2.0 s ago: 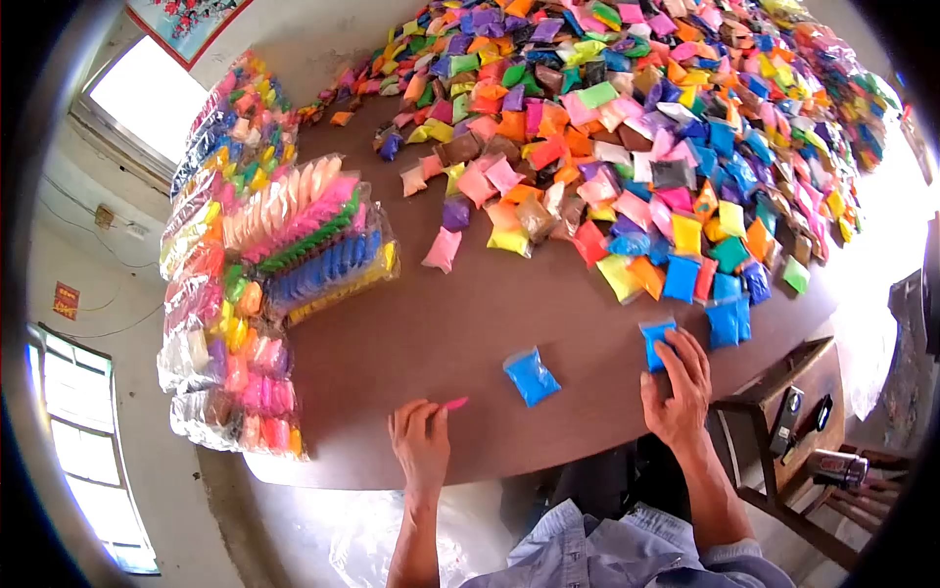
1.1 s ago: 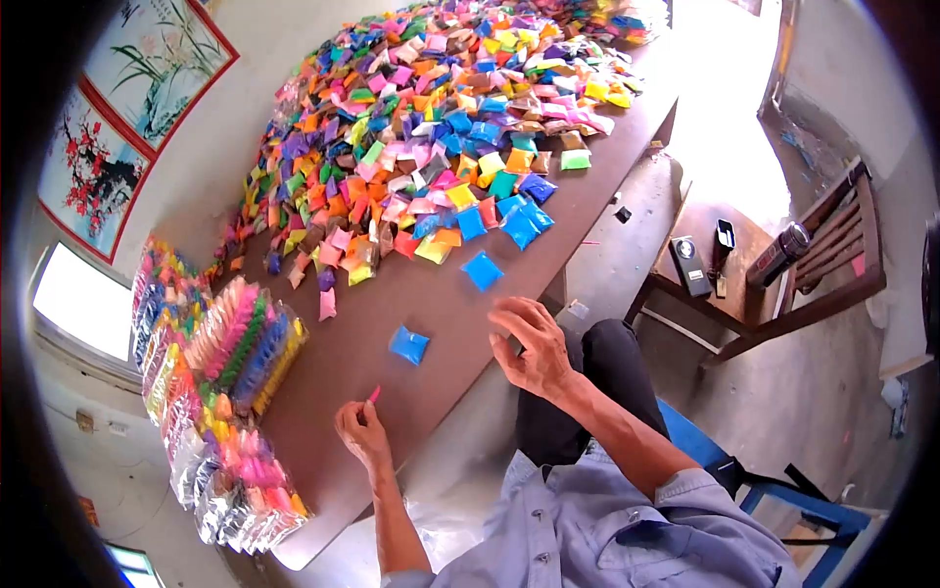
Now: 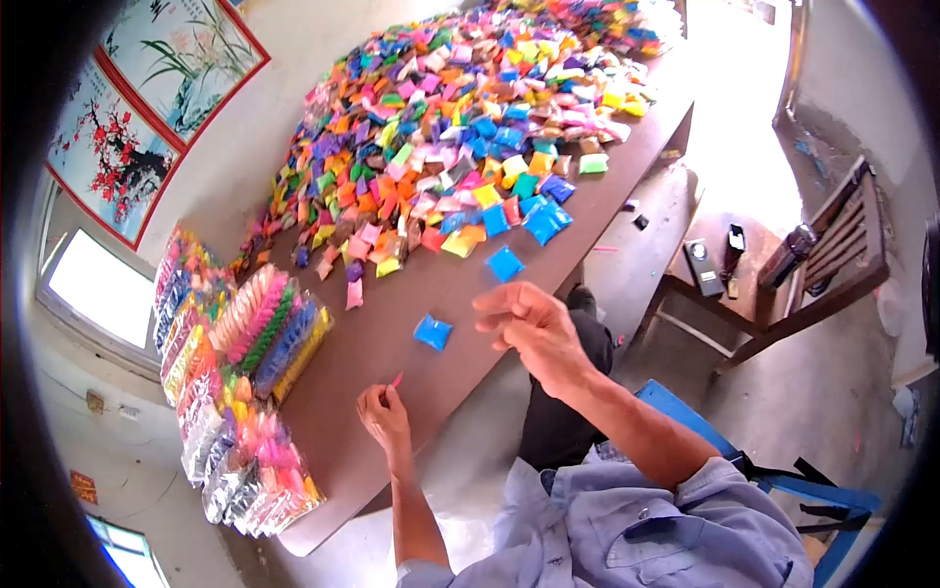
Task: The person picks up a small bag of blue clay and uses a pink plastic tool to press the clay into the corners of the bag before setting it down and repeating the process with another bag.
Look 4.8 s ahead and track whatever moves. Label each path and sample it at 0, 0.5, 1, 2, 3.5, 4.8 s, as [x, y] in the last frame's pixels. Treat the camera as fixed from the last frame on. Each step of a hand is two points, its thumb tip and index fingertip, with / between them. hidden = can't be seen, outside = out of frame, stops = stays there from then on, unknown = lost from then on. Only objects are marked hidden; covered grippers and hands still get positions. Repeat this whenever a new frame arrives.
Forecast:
small bag of blue clay: [432, 332] [432, 332] [432, 332] [443, 360] [449, 357] [453, 363]
pink plastic tool: [395, 384] [397, 380] [396, 383] [437, 371] [421, 368] [442, 372]
left hand: [388, 389]/[385, 391] [391, 389]/[386, 389] [388, 389]/[384, 387] [430, 382]/[428, 374] [418, 376]/[415, 378] [437, 380]/[434, 379]
right hand: [507, 333]/[482, 302] [435, 430]/[384, 342] [470, 337]/[460, 328] [464, 381]/[449, 363] [462, 375]/[452, 356] [470, 378]/[458, 365]

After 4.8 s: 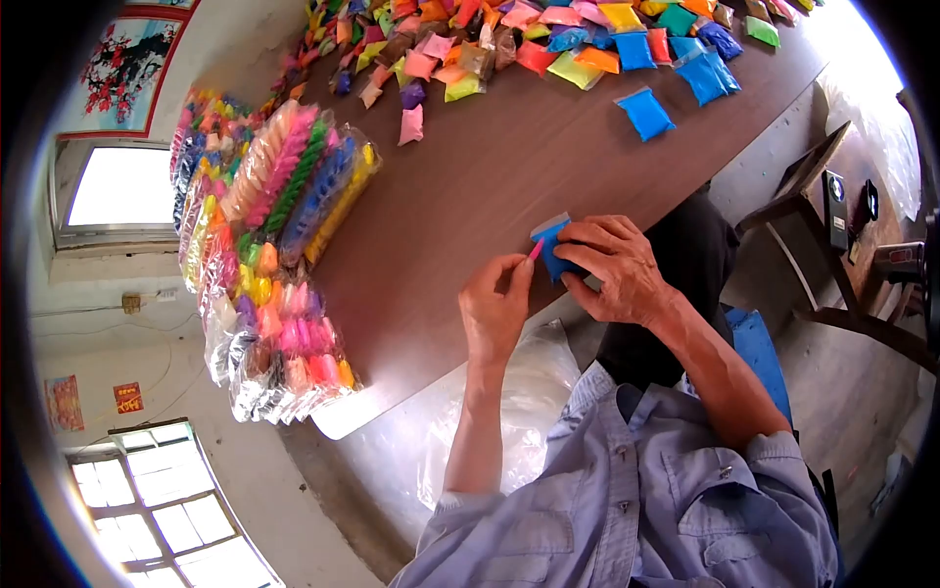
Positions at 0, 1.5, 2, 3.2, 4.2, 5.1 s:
pink plastic tool: [535, 253] [560, 210] [544, 238] [507, 255] [509, 244] [550, 254]
left hand: [526, 265]/[521, 262] [547, 214]/[542, 211] [533, 243]/[527, 242] [506, 265]/[500, 271] [503, 252]/[496, 254] [542, 263]/[535, 259]
right hand: [576, 273]/[565, 254] [578, 277]/[574, 265] [565, 276]/[567, 251] [564, 250]/[562, 244] [564, 252]/[562, 240] [583, 282]/[578, 265]

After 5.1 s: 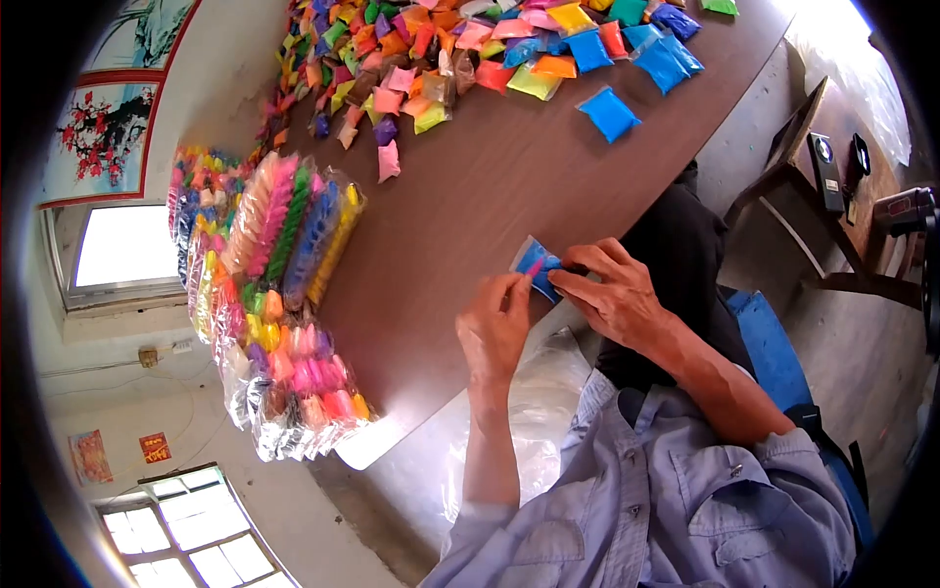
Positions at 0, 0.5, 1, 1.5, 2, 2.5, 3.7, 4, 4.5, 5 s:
small bag of blue clay: [539, 268] [542, 267] [538, 266] [537, 267] [538, 268] [548, 260] [571, 253] stops
pink plastic tool: [532, 272] [546, 264] [545, 269] [531, 275] [496, 271] [507, 271] [545, 233] [552, 247] [565, 248] [578, 242]
left hand: [524, 281]/[518, 278] [536, 269]/[532, 268] [536, 278]/[530, 279] [525, 284]/[518, 286] [491, 278]/[485, 283] [502, 286]/[497, 288] [538, 241]/[530, 242] [542, 254]/[534, 254] [556, 258]/[548, 258] [566, 250]/[561, 252]
right hand: [568, 295]/[558, 280] [570, 288]/[559, 277] [568, 287]/[559, 276] [569, 286]/[560, 277] [562, 297]/[560, 280] [568, 273]/[572, 260] [583, 268]/[594, 248] stops

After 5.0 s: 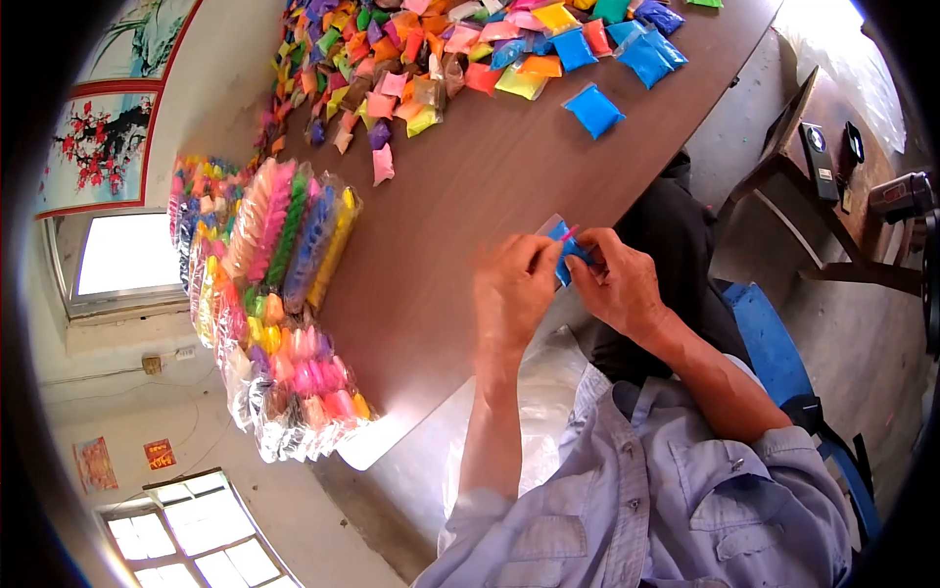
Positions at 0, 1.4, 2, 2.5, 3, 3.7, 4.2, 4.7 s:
small bag of blue clay: [564, 248] [558, 243] [548, 248] [544, 245] [545, 245] [532, 249] [514, 247] [439, 237]
pink plastic tool: [566, 237] [543, 248] [522, 261] [501, 268] [498, 257] [413, 244] [404, 244] [396, 246]
left hand: [554, 244]/[549, 247] [535, 257]/[528, 259] [519, 271]/[512, 276] [498, 278]/[494, 285] [492, 270]/[490, 276] [407, 254]/[407, 262] [395, 257]/[400, 263] [387, 260]/[396, 266]
right hand: [571, 265]/[583, 244] [576, 264]/[574, 246] [574, 254]/[564, 238] [569, 259]/[564, 242] [568, 257]/[562, 242] [534, 280]/[519, 239] [518, 281]/[495, 247] [450, 250]/[426, 240]

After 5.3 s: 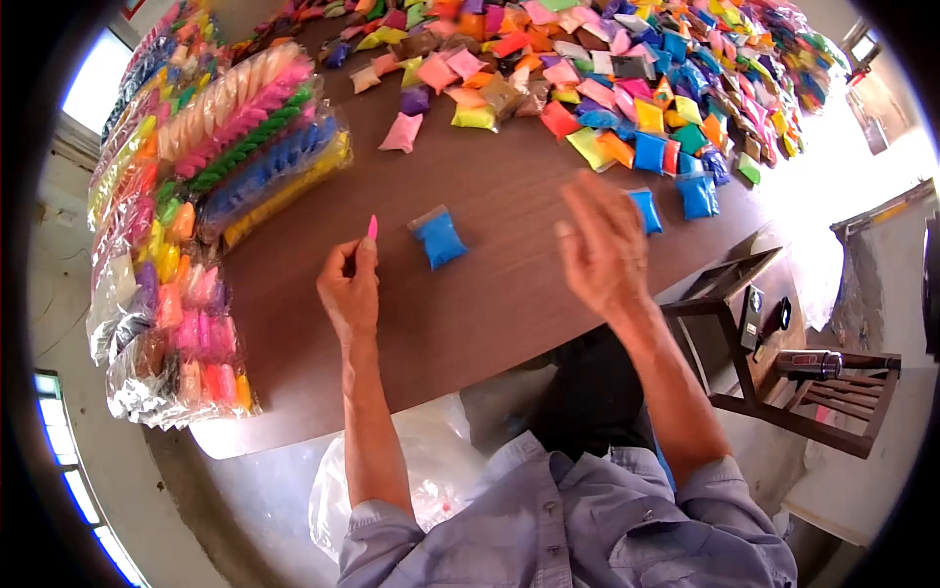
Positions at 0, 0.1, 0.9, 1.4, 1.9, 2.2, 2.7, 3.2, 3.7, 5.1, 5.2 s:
small bag of blue clay: [643, 210] [636, 213] [591, 295] [622, 302] [599, 319] [597, 340] [685, 361] [683, 365] [686, 364] [685, 372] [686, 376]
pink plastic tool: [372, 231] [372, 231] [361, 231] [537, 276] [557, 297] [545, 309] stops
left hand: [368, 240]/[369, 247] [368, 238]/[370, 246] [369, 237]/[370, 248] [550, 291]/[541, 293] [591, 334]/[583, 314] [614, 344]/[596, 326] [709, 364]/[697, 346] [705, 369]/[701, 356] stops
right hand: [569, 227]/[571, 189] [622, 226]/[628, 193] [608, 333]/[610, 300] [669, 310]/[646, 291] [633, 330]/[620, 305] [629, 347]/[618, 331] [727, 353]/[712, 355] [711, 377]/[716, 367] [734, 364]/[725, 364] [735, 363]/[723, 361] [730, 364]/[715, 360]

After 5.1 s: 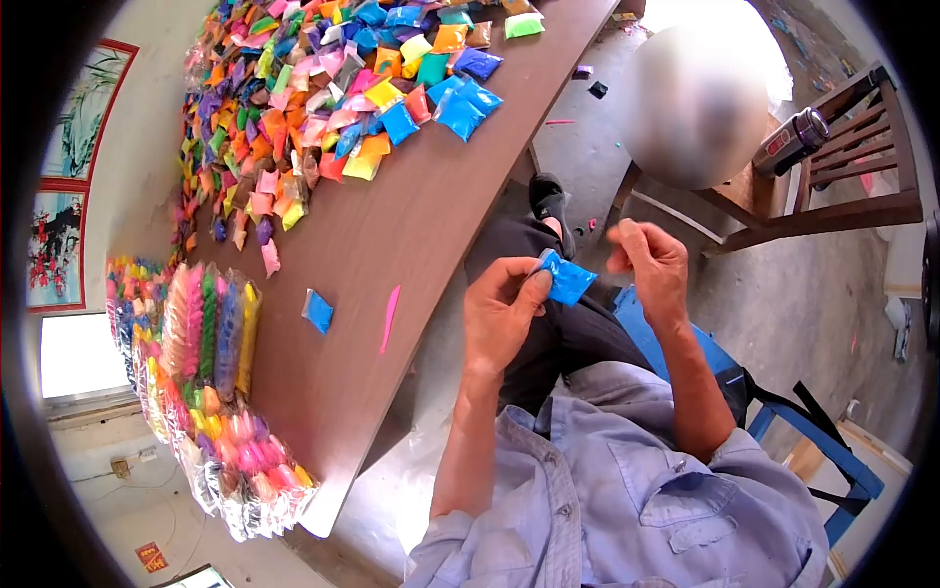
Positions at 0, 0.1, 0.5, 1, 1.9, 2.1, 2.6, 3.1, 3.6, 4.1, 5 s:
small bag of blue clay: [566, 278] [570, 280] [534, 306] [431, 294] [375, 296] [364, 275] [376, 222] [366, 232] [365, 223] [372, 216] [373, 205]
left hand: [548, 276]/[544, 267] [552, 277]/[548, 268] [514, 286]/[521, 290] [405, 291]/[420, 296] [355, 295]/[372, 298] [353, 273]/[361, 281] [364, 240]/[350, 231] [357, 226]/[363, 226] [349, 222]/[359, 227] [367, 227]/[371, 241] [375, 226]/[380, 240]
right hand: [619, 229]/[607, 236] [602, 239]/[587, 244] [531, 296]/[523, 287] [417, 269]/[418, 279] [364, 271]/[373, 280] [361, 255]/[366, 252] [373, 211]/[367, 211] [364, 219]/[368, 216] [364, 208]/[373, 213] stops

